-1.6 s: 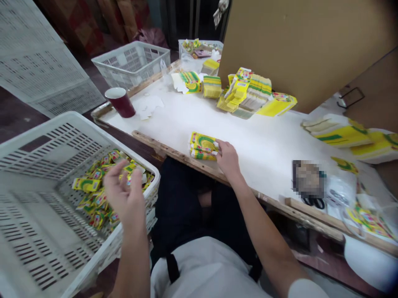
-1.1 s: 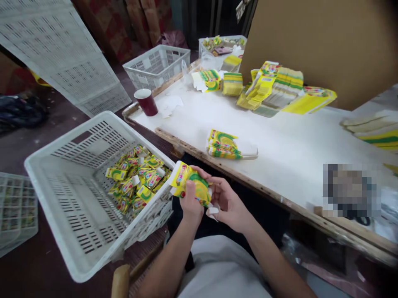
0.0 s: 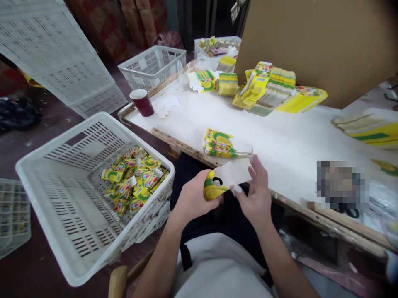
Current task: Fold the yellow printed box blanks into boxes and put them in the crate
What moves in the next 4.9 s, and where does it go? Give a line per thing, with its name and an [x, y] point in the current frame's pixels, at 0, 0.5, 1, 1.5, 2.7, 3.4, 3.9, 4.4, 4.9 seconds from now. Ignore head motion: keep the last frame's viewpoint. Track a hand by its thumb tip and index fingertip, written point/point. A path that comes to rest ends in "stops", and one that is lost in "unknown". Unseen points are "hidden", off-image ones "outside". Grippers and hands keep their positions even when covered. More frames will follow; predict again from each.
yellow printed box: [221, 182] [224, 188] [209, 182] [213, 189] hidden hidden hidden hidden hidden
yellow printed box: hidden hidden hidden hidden [219, 139] [181, 178] [208, 175] [218, 179] [216, 185]
left hand: [220, 196]/[218, 172] [219, 202]/[224, 183] [191, 167]/[191, 163] [201, 172]/[197, 170] [191, 167]/[187, 162] [179, 169]/[187, 168] [192, 170]/[198, 168] [222, 194]/[217, 170] [221, 198]/[219, 172]
right hand: [229, 185]/[249, 158] [226, 185]/[221, 162] [214, 191]/[214, 169] [220, 203]/[212, 191] [234, 150]/[228, 136] [191, 211]/[192, 183] [225, 181]/[219, 177] [230, 178]/[247, 153] [214, 196]/[213, 168]

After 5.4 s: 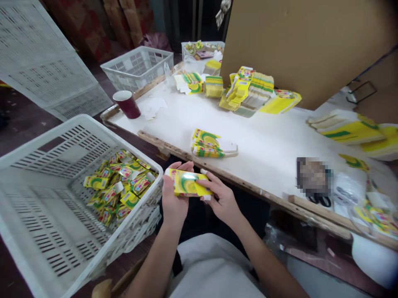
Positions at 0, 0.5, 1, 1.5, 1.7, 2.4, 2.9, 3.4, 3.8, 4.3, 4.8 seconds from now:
yellow printed box: [190, 184] [185, 183] [134, 168] [134, 168] [134, 168] [134, 168] [134, 168] [134, 168] [134, 168] hidden hidden
yellow printed box: hidden hidden [207, 139] [190, 166] [174, 182] [198, 178] [210, 187] [203, 176] [195, 189] [168, 173] hidden
left hand: [165, 173]/[180, 165] [164, 173]/[174, 169] [177, 170]/[163, 158] [189, 176]/[184, 162] [170, 171]/[178, 172] [203, 189]/[181, 153] [209, 196]/[210, 175] [206, 184]/[191, 163] [179, 171]/[175, 169] [154, 167]/[146, 163] [180, 170]/[178, 163]
right hand: [203, 196]/[198, 182] [194, 193]/[200, 162] [223, 151]/[216, 139] [202, 178]/[205, 158] [184, 213]/[186, 185] [219, 178]/[207, 178] [205, 179]/[199, 167] [213, 179]/[210, 160] [204, 203]/[197, 190] [199, 174]/[205, 146] [220, 149]/[216, 138]

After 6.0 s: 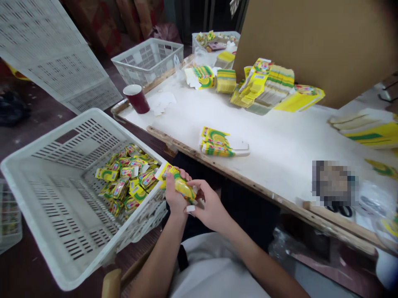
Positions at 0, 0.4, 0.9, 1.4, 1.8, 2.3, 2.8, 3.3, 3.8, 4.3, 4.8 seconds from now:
yellow printed box: [177, 182] [197, 174] [203, 178] [212, 182] [214, 185] [200, 180] [201, 180] hidden hidden hidden hidden
yellow printed box: hidden hidden hidden hidden hidden hidden hidden [215, 139] [214, 139] [183, 176] [200, 174]
left hand: [167, 172]/[178, 171] [193, 177]/[193, 169] [212, 198]/[191, 155] [215, 194]/[211, 165] [216, 199]/[214, 170] [182, 170]/[180, 159] [187, 170]/[188, 167] [154, 164]/[135, 154] [191, 170]/[188, 165] [182, 170]/[187, 162] [197, 176]/[194, 169]
right hand: [187, 208]/[187, 186] [202, 194]/[203, 187] [224, 175]/[212, 178] [216, 176]/[207, 165] [211, 193]/[210, 165] [210, 193]/[204, 175] [203, 193]/[204, 176] [230, 147]/[225, 137] [229, 148]/[223, 138] [201, 192]/[200, 173] [210, 189]/[207, 181]

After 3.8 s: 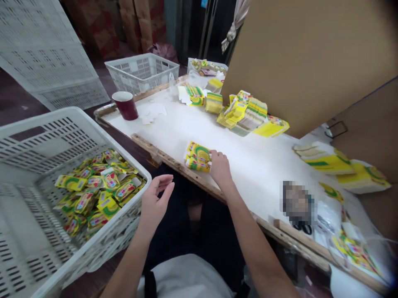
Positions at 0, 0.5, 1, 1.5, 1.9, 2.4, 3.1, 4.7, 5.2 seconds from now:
yellow printed box: [200, 154] [165, 190] [182, 188] [192, 193] [199, 207] [193, 205] [186, 194] hidden hidden
yellow printed box: hidden hidden hidden hidden hidden hidden hidden [175, 194] [187, 194]
left hand: [173, 183]/[172, 178] [164, 183]/[171, 175] [179, 191]/[177, 182] [194, 214]/[188, 178] [200, 214]/[200, 186] [195, 208]/[189, 180] [177, 186]/[178, 179] [170, 194]/[172, 181] [190, 204]/[175, 169]
right hand: [213, 163]/[208, 153] [181, 208]/[182, 188] [191, 205]/[188, 196] [203, 199]/[189, 196] [198, 196]/[191, 180] [201, 208]/[187, 192] [193, 204]/[190, 196] [177, 217]/[183, 199] [211, 194]/[199, 191]

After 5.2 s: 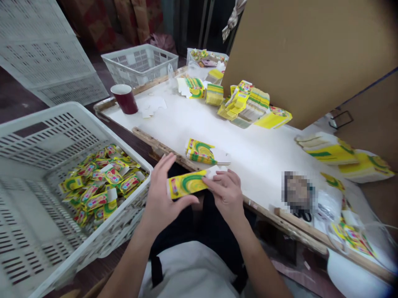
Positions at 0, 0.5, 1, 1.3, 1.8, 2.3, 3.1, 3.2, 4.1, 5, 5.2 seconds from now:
yellow printed box: [190, 182] [197, 185] [198, 191] [193, 181] [186, 184] [158, 172] [110, 153] stops
yellow printed box: hidden hidden hidden hidden hidden [201, 150] [173, 182] [179, 178] [201, 193] [184, 189] [184, 185]
left hand: [193, 193]/[177, 159] [199, 197]/[192, 175] [199, 201]/[199, 181] [197, 189]/[187, 171] [185, 178]/[182, 174] [142, 166]/[124, 154] [165, 184]/[172, 171] [172, 186]/[174, 171] [199, 200]/[201, 177] [165, 171]/[165, 167] [178, 178]/[174, 175]
right hand: [213, 183]/[202, 181] [207, 183]/[213, 163] [195, 201]/[196, 173] [201, 191]/[200, 173] [195, 190]/[192, 175] [213, 159]/[211, 146] [180, 205]/[178, 184] [188, 196]/[184, 188] [198, 183]/[189, 170] [191, 206]/[185, 194] [186, 199]/[193, 173]

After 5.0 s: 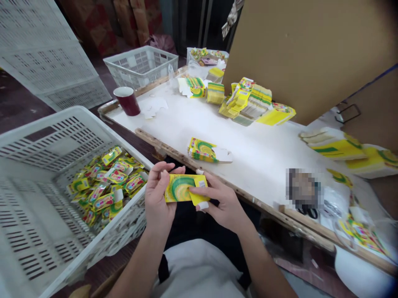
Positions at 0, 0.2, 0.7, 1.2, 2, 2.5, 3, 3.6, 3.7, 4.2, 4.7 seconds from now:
yellow printed box: hidden hidden [204, 147] [168, 180] [204, 187] [209, 195] [204, 192] [196, 186] [197, 186] [177, 173] [182, 175]
left hand: [167, 171]/[167, 166] [180, 177]/[176, 174] [180, 175]/[170, 161] [178, 175]/[173, 170] [202, 199]/[200, 179] [204, 202]/[213, 182] [202, 201]/[204, 184] [193, 193]/[194, 176] [195, 194]/[194, 176] [182, 183]/[173, 166] [185, 185]/[178, 168]
right hand: [193, 204]/[187, 192] [189, 197]/[194, 172] [215, 160]/[214, 148] [176, 214]/[181, 185] [216, 178]/[243, 155] [216, 190]/[195, 173] [204, 187]/[193, 171] [199, 197]/[202, 169] [205, 194]/[197, 181] [194, 178]/[211, 147] [183, 181]/[184, 155]

